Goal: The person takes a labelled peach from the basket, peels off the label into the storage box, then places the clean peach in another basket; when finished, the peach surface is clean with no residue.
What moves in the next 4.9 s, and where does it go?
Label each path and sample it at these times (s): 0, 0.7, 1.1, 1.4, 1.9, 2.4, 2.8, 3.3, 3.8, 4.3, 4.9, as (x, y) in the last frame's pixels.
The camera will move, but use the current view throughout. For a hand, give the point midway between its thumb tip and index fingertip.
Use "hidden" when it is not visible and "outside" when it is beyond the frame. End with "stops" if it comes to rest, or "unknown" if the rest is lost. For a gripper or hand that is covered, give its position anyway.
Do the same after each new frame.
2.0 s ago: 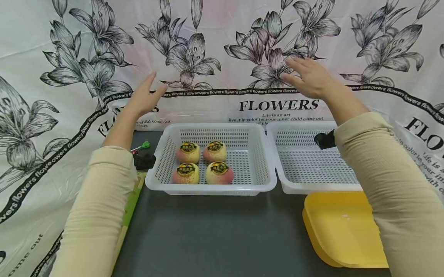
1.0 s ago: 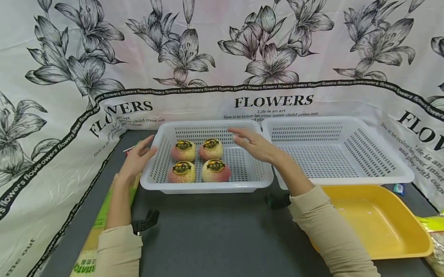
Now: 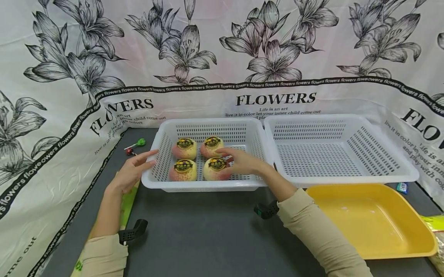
yellow-pink peach: (216, 170) (217, 170) (215, 170) (215, 170) (215, 169) (220, 159) (225, 200) (239, 221) stops
black and yellow sticker label: (217, 163) (217, 163) (215, 163) (214, 164) (215, 162) (226, 150) (230, 192) (241, 216) stops
left hand: (162, 155) (162, 156) (163, 156) (162, 156) (161, 158) (161, 158) (161, 156) (160, 155) (149, 131) (237, 196) (245, 213)
right hand: (221, 162) (220, 165) (218, 165) (218, 165) (217, 166) (225, 156) (229, 195) (240, 217) (242, 217) (243, 216) (249, 209)

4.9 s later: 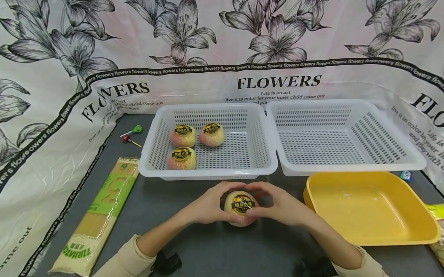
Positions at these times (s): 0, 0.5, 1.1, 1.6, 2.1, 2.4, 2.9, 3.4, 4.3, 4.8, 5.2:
black and yellow sticker label: (242, 204) (244, 204) (243, 203) (257, 192) (321, 189) (326, 191) (322, 199) stops
right hand: (251, 198) (259, 195) (253, 198) (269, 189) (330, 189) (335, 192) (327, 197) (328, 197) (288, 190) (249, 198) (247, 199)

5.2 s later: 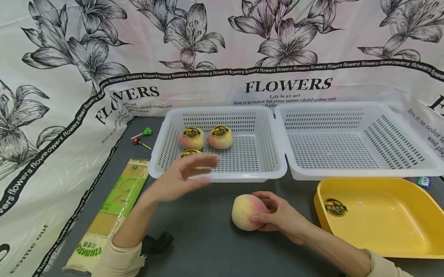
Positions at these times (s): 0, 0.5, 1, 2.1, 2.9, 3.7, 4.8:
yellow-pink peach: (250, 212) (250, 212) (250, 212) (301, 153) (305, 127) (300, 140) (303, 139)
left hand: (217, 168) (161, 137) (168, 143) stops
right hand: (255, 203) (255, 203) (256, 203) (312, 147) (309, 120) (304, 132) (324, 112)

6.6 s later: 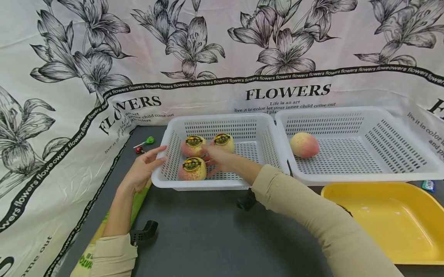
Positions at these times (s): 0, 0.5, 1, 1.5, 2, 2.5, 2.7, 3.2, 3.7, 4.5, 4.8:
yellow-pink peach: (192, 169) (192, 170) (191, 169) (220, 171) (254, 223) stops
black and yellow sticker label: (191, 164) (192, 164) (191, 163) (226, 164) (258, 218) (259, 221) (258, 220) (258, 219) (259, 219) (347, 213) (349, 235)
left hand: (171, 151) (170, 151) (171, 152) (171, 151) (177, 142) (263, 216) (263, 222) stops
right hand: (204, 149) (195, 163) (195, 163) (227, 167) (259, 217) (261, 218) (269, 210) (272, 212) (267, 215) (357, 213) (356, 232)

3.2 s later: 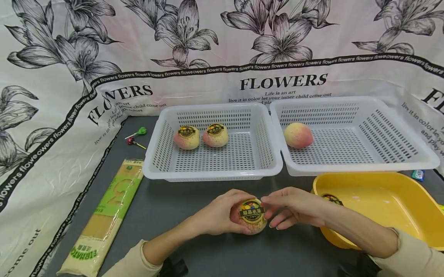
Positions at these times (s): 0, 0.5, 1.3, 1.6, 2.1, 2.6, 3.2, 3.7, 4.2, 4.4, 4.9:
yellow-pink peach: (248, 216) (248, 216) (249, 215) (249, 215) (249, 216) (248, 216) (246, 216) (247, 217) (248, 217) (251, 212) (307, 151)
black and yellow sticker label: (251, 211) (251, 211) (338, 204) (340, 225) stops
left hand: (256, 214) (257, 214) (256, 214) (256, 214) (256, 215) (256, 215) (253, 208) (161, 137) (160, 155) stops
right hand: (265, 204) (260, 206) (348, 204) (346, 223) (348, 221) (317, 191) (252, 206) (253, 206) (254, 208) (258, 202) (315, 143)

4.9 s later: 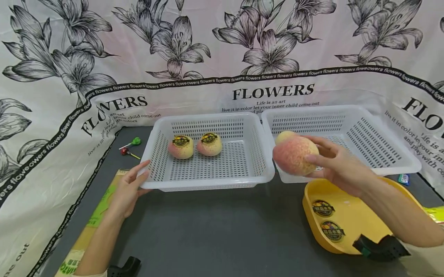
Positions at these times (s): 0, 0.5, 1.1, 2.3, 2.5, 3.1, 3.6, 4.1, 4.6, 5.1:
yellow-pink peach: (210, 145) (210, 145) (210, 145) (210, 145) (210, 145) (210, 145) (209, 144) (210, 130) (236, 188) (252, 225)
right hand: (304, 148) (307, 148) (299, 149) (269, 93) (240, 101) (211, 130) (210, 142) (212, 128) (239, 182) (252, 219)

